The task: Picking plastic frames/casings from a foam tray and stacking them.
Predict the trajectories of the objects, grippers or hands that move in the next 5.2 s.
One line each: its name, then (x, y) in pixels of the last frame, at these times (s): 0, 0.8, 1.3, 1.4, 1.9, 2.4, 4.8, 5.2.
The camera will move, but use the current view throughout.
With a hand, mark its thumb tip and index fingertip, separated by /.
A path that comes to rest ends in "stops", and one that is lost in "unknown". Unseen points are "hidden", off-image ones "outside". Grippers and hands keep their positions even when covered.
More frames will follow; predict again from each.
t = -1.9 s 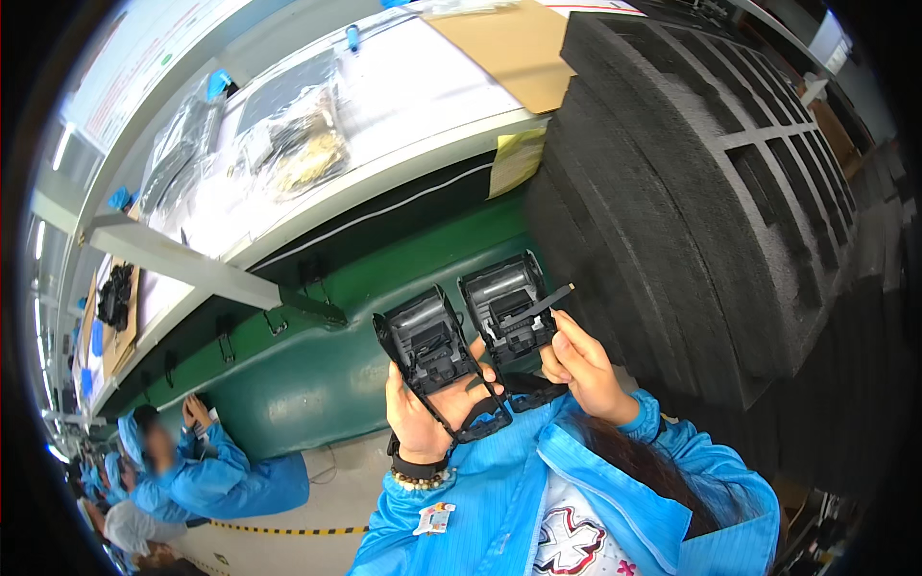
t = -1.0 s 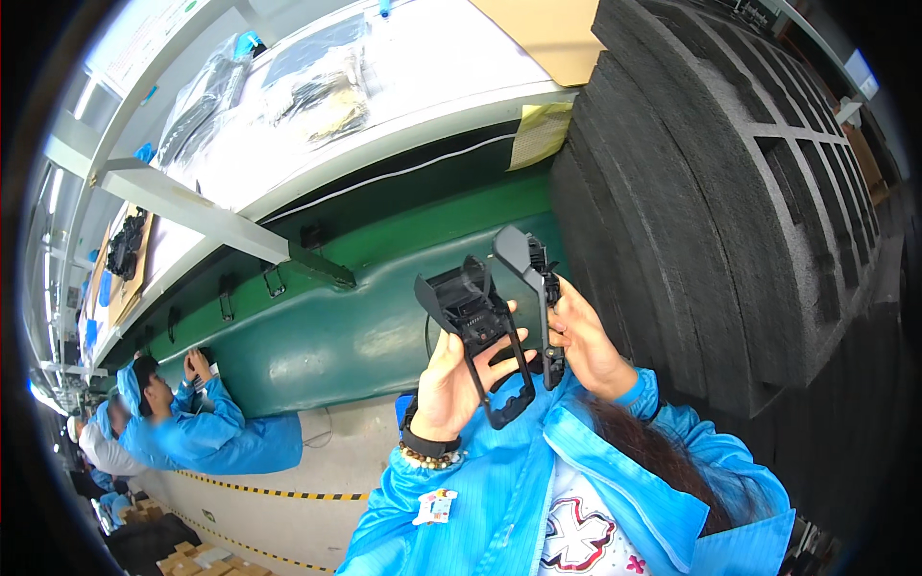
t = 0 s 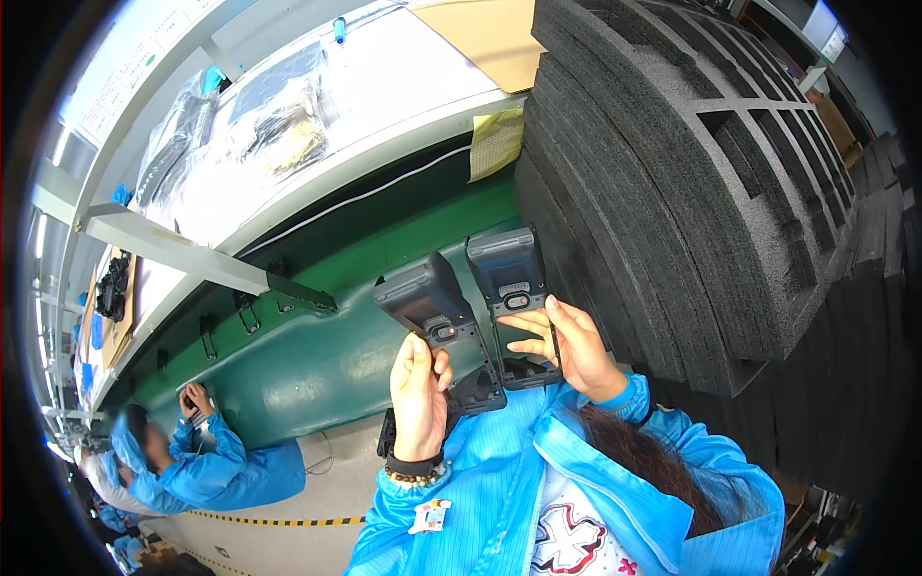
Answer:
black plastic casing: (436, 320) (429, 327) (443, 313) (443, 312) (437, 396) (397, 313) hidden hidden
black plastic casing: (511, 291) (529, 287) (515, 289) (510, 296) (502, 373) (454, 283) hidden hidden
black foam tray: (728, 115) (728, 115) (728, 115) (728, 115) (728, 115) (728, 115) hidden (838, 404)
left hand: (418, 340)/(435, 328) (390, 340)/(427, 306) (437, 342)/(419, 311) (447, 346)/(419, 310) (448, 427)/(436, 339) (392, 324)/(400, 321) unknown
right hand: (553, 296)/(515, 304) (538, 295)/(507, 291) (517, 326)/(489, 299) (507, 334)/(486, 300) (516, 399)/(479, 318) (460, 286)/(444, 302) (815, 475)/(826, 429) outside/(758, 571)

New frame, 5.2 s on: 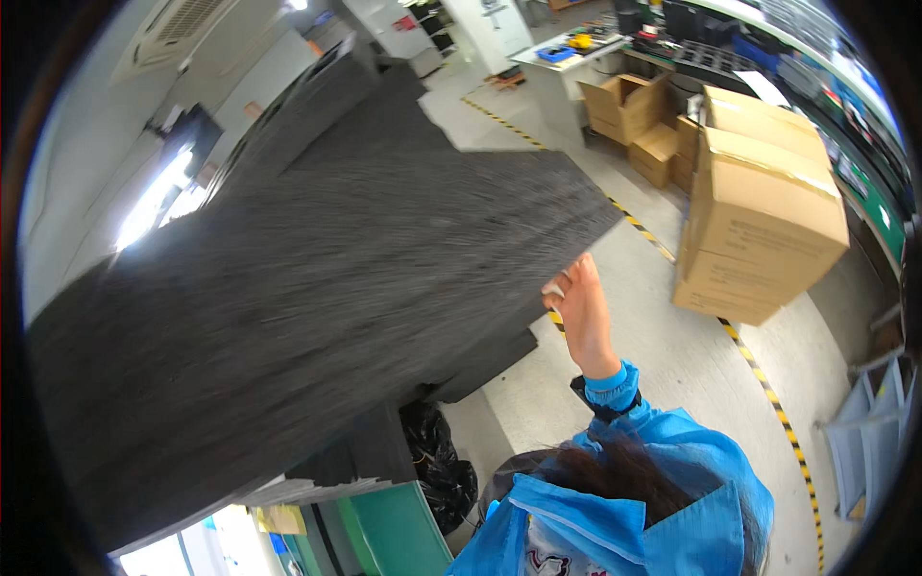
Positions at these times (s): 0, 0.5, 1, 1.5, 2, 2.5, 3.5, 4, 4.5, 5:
black foam tray: (317, 310) (548, 397) (578, 440) (510, 417) (510, 417) (510, 417) hidden hidden hidden hidden
black plastic casing: hidden hidden (258, 460) (258, 460) (258, 460) (270, 449) (306, 536) outside outside outside
black plastic casing: hidden hidden (253, 415) (253, 415) (253, 415) (256, 410) hidden hidden (285, 528) (323, 559)
right hand: (579, 269)/(554, 252) (719, 342)/(724, 301) (631, 410)/(599, 389) (569, 448)/(544, 428) (455, 478)/(451, 475) (264, 393)/(262, 388) (252, 353)/(260, 351) unknown

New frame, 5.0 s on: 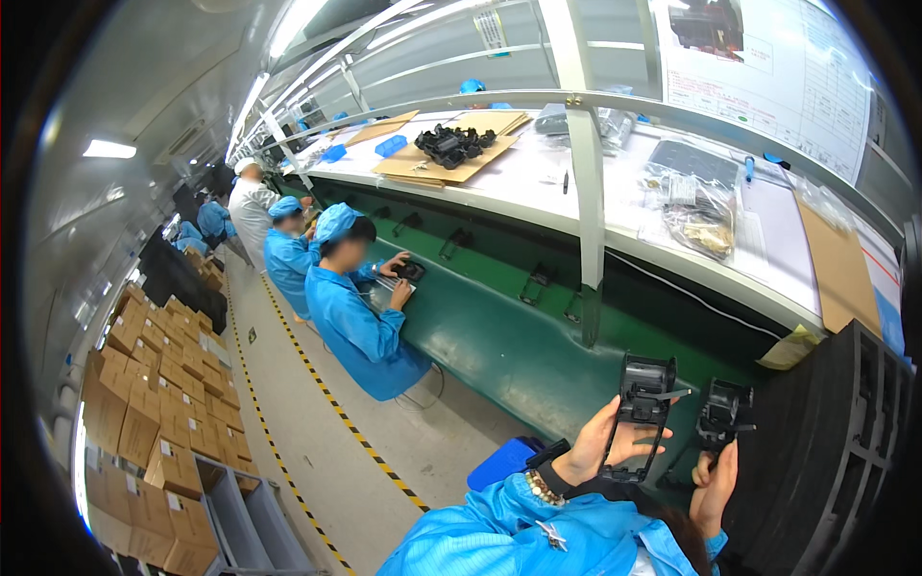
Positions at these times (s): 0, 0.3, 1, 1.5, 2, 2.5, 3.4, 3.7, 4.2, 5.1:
black plastic casing: (643, 408) (645, 401) (670, 413) (661, 418) (658, 414) (659, 406) (670, 410) (644, 437) (639, 412) (626, 308)
black plastic casing: (720, 420) (701, 415) (727, 428) (720, 429) (728, 420) (730, 423) (721, 428) (718, 452) (712, 424) (674, 346)
left hand: (617, 392)/(661, 388) (607, 398)/(658, 399) (648, 415)/(673, 404) (658, 416)/(665, 411) (632, 410)/(644, 414) (631, 403)/(648, 405) (657, 437)/(654, 398) (620, 485)/(659, 418) (625, 455)/(647, 407) (627, 310)/(626, 304)
right hand: (732, 445)/(726, 424) (713, 441)/(702, 420) (721, 450)/(727, 420) (724, 441)/(698, 423) (733, 437)/(708, 423) (736, 440)/(719, 439) (681, 464)/(696, 427) (676, 492)/(709, 430) (670, 478)/(696, 420) (690, 338)/(687, 340)

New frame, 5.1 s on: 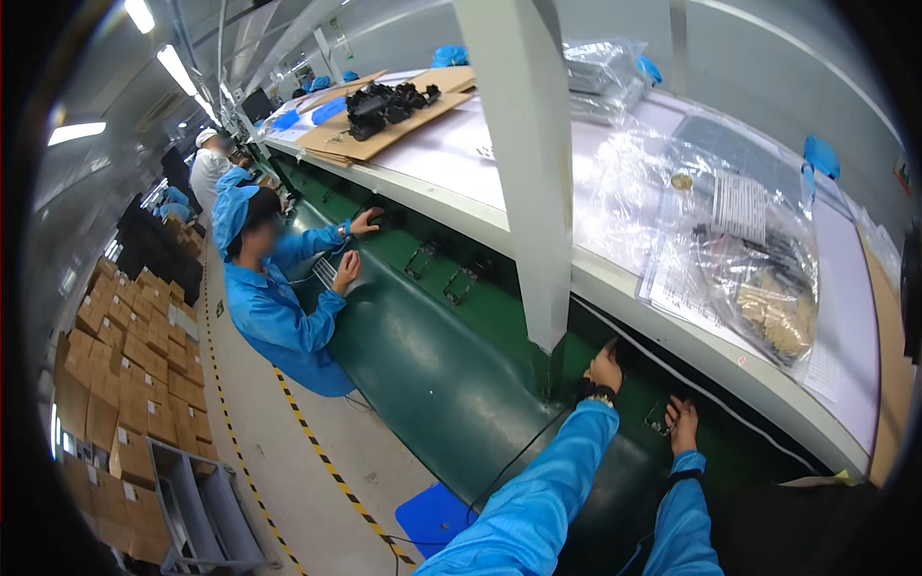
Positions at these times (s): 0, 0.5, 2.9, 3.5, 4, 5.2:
black plastic casing: (666, 413) outside stops
left hand: (612, 353)/(613, 343) (621, 492)/(626, 464) outside unknown
right hand: (689, 398)/(683, 395) (648, 492)/(660, 480) unknown

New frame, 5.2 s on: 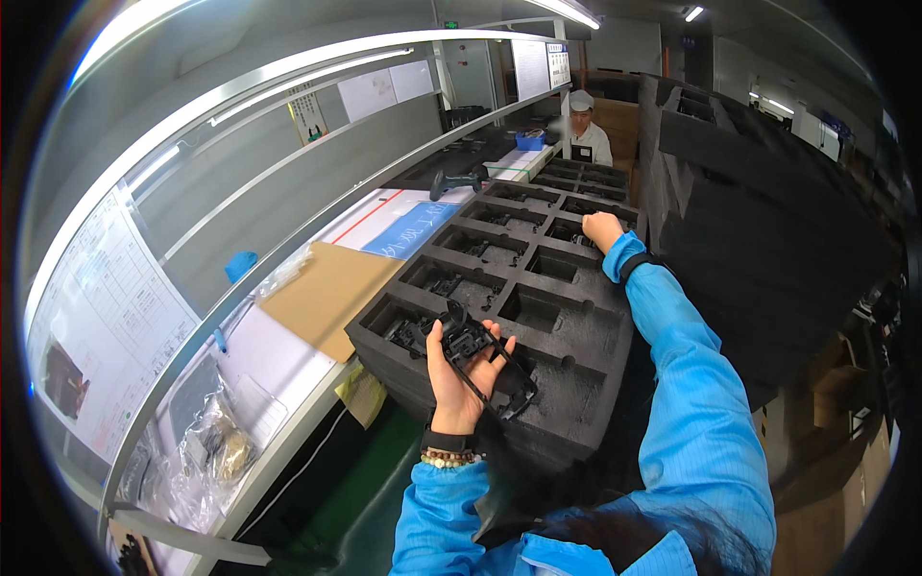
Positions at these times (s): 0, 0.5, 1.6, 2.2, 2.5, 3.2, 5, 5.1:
black plastic casing: (473, 350) (493, 347) (379, 558) outside outside outside (386, 555) (387, 554)
black plastic casing: (579, 235) (604, 228) (428, 503) (423, 527) (428, 529) (429, 527) (423, 504) (424, 504)
left hand: (439, 323)/(480, 323) (449, 314)/(492, 317) (324, 569)/(371, 514) outside/(370, 543) outside/(371, 548) outside/(377, 548) (383, 575)/(382, 562) (387, 574)/(385, 562)
right hand: (594, 227)/(594, 227) (604, 231)/(603, 224) (469, 515)/(459, 502) (458, 533)/(448, 523) (463, 537)/(455, 529) (464, 535)/(452, 529) (445, 493)/(432, 514) (446, 492)/(433, 513)

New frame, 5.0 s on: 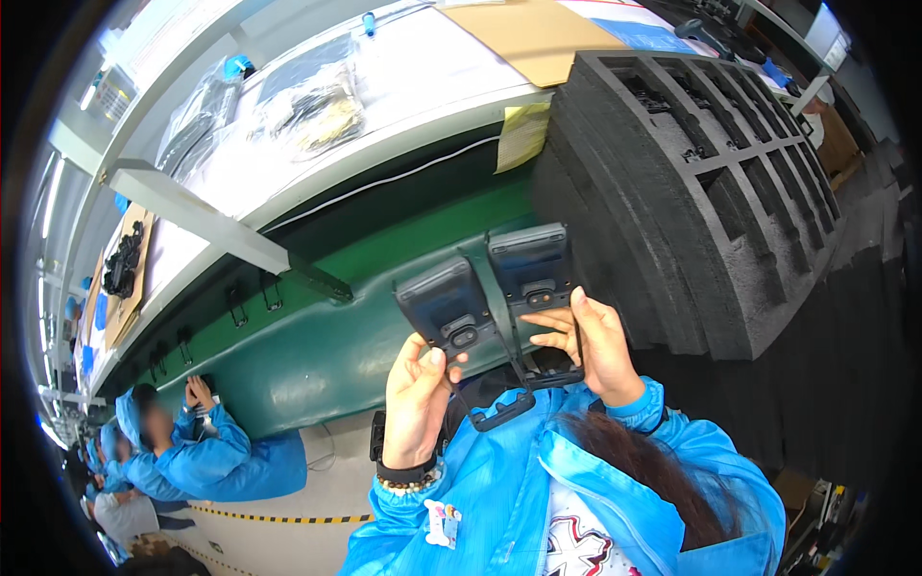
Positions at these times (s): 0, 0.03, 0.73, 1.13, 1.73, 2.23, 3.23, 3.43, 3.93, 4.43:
black plastic casing: (455, 323) (458, 322) (432, 321) (437, 322) (449, 399) (411, 336) (390, 324) (409, 308) (394, 261) hidden
black plastic casing: (536, 285) (537, 284) (553, 283) (553, 298) (537, 365) (484, 320) (431, 311) (469, 262) (446, 234) hidden
left hand: (435, 348)/(442, 328) (441, 349)/(446, 331) (409, 338)/(422, 312) (399, 338)/(432, 306) (468, 429)/(434, 357) (443, 377)/(423, 306) (408, 349)/(403, 299) (403, 314)/(420, 309) (376, 251)/(374, 247) (408, 315)/(395, 305)
right hand: (579, 287)/(537, 302) (581, 286)/(540, 302) (578, 289)/(543, 283) (571, 310)/(514, 301) (542, 381)/(524, 303) (501, 362)/(491, 284) (458, 330)/(430, 262) (470, 274)/(462, 280) (449, 210)/(448, 215) (483, 303)/(476, 296)

